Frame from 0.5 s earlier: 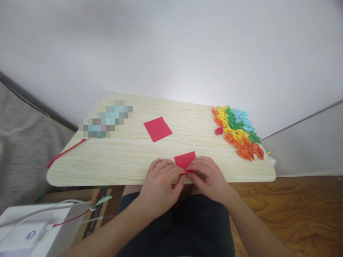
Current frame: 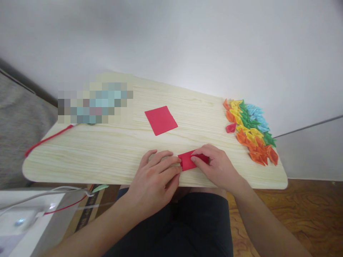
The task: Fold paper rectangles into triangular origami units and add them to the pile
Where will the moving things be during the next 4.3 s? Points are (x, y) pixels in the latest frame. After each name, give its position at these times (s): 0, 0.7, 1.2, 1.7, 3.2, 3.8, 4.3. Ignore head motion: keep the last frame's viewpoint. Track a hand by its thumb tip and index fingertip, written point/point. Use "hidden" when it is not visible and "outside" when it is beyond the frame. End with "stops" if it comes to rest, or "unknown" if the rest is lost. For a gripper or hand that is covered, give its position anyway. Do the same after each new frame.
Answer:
left hand: (179, 173)/(185, 172) (177, 175)/(185, 168) (176, 176)/(185, 169) (178, 177)/(187, 166) (179, 173)/(185, 170) (178, 174)/(186, 172) (186, 185)/(191, 176)
right hand: (194, 158)/(191, 158) (189, 154)/(188, 155) (189, 154)/(189, 156) (189, 155)/(188, 155) (191, 165)/(197, 149) (207, 160)/(211, 147) (198, 164)/(202, 152)

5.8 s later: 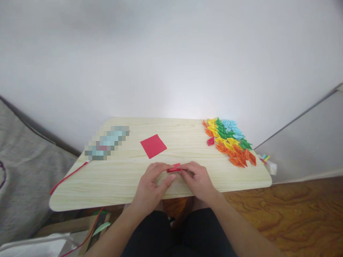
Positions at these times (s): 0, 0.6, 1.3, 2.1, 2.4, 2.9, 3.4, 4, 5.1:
red origami paper sheet: (175, 168) (186, 140) (184, 138) (190, 86) (187, 86) (188, 89) (188, 87) (188, 85) (184, 87)
left hand: (173, 175)/(175, 169) (183, 144)/(182, 140) (182, 143)/(180, 141) (190, 79)/(190, 71) (184, 83)/(181, 76) (186, 88)/(186, 89) (182, 85)/(182, 87) (185, 83)/(184, 85) (180, 77)/(179, 84)
right hand: (181, 170)/(176, 169) (193, 147)/(189, 145) (191, 148)/(190, 145) (203, 84)/(200, 87) (195, 81)/(192, 81) (194, 86)/(192, 80) (194, 83)/(192, 83) (196, 83)/(193, 83) (190, 87)/(188, 97)

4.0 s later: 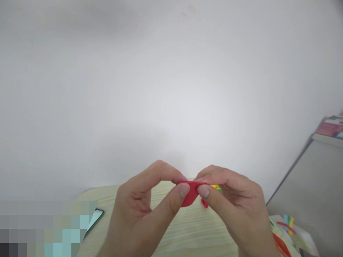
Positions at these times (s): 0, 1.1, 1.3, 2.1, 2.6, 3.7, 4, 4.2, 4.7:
red origami paper sheet: (191, 192) (184, 182) (183, 177) (184, 177) (165, 192) outside outside outside outside
left hand: (187, 189)/(186, 190) (180, 171)/(179, 178) (177, 168)/(176, 175) (177, 170)/(178, 173) (159, 193)/(157, 176) outside outside outside outside
right hand: (200, 187)/(198, 189) (191, 181)/(190, 190) (190, 180)/(186, 187) (187, 184)/(189, 190) (170, 198)/(173, 205) outside/(177, 254) outside outside outside

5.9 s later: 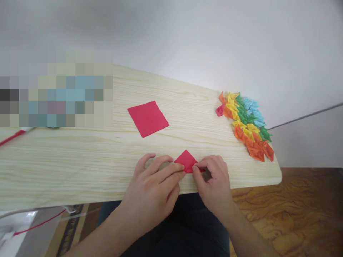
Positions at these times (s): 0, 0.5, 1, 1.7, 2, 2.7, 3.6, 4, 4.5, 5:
left hand: (180, 179)/(188, 174) (179, 181)/(188, 174) (180, 183)/(189, 177) (186, 190)/(193, 180) (184, 185)/(191, 179) (183, 173)/(189, 168) (185, 178)/(187, 172) (183, 181)/(187, 173) (174, 181)/(188, 178) (182, 177)/(184, 177)
right hand: (197, 166)/(197, 172) (196, 167)/(196, 172) (197, 167)/(196, 171) (192, 164)/(194, 164) (190, 167)/(194, 164) (191, 170)/(195, 163) (192, 168)/(195, 160) (192, 168)/(195, 160) (192, 168)/(195, 160) (191, 169)/(189, 169)

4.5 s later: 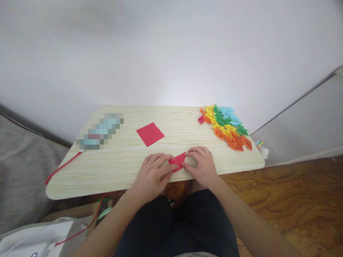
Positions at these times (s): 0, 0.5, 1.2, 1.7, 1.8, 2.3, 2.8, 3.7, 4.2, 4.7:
left hand: (170, 171)/(180, 168) (175, 167)/(177, 169) (177, 162)/(176, 163) (177, 161)/(174, 163) (177, 161)/(174, 163) (176, 161)/(175, 161) (173, 161)/(175, 161) (173, 176)/(176, 171) (169, 163)/(167, 158) (172, 160)/(169, 159)
right hand: (184, 163)/(185, 156) (183, 163)/(181, 163) (183, 164)/(181, 164) (183, 164)/(181, 165) (183, 164)/(181, 165) (181, 165)/(182, 164) (180, 165)/(181, 164) (180, 164)/(177, 160) (178, 164)/(172, 155) (175, 157)/(176, 159)

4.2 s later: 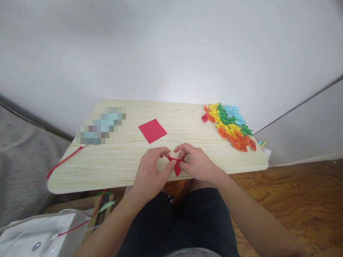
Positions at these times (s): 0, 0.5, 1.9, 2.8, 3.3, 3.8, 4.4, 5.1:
left hand: (172, 161)/(170, 157) (175, 158)/(171, 158) (176, 169)/(177, 166) (181, 169)/(181, 162) (177, 167)/(176, 165) (177, 166)/(175, 166) (175, 162)/(174, 162) (175, 162)/(173, 162)
right hand: (180, 163)/(175, 153) (178, 156)/(179, 157) (178, 165)/(177, 158) (180, 160)/(176, 156) (179, 162)/(177, 153) (178, 163)/(176, 154) (179, 165)/(179, 162) (178, 163)/(181, 162)

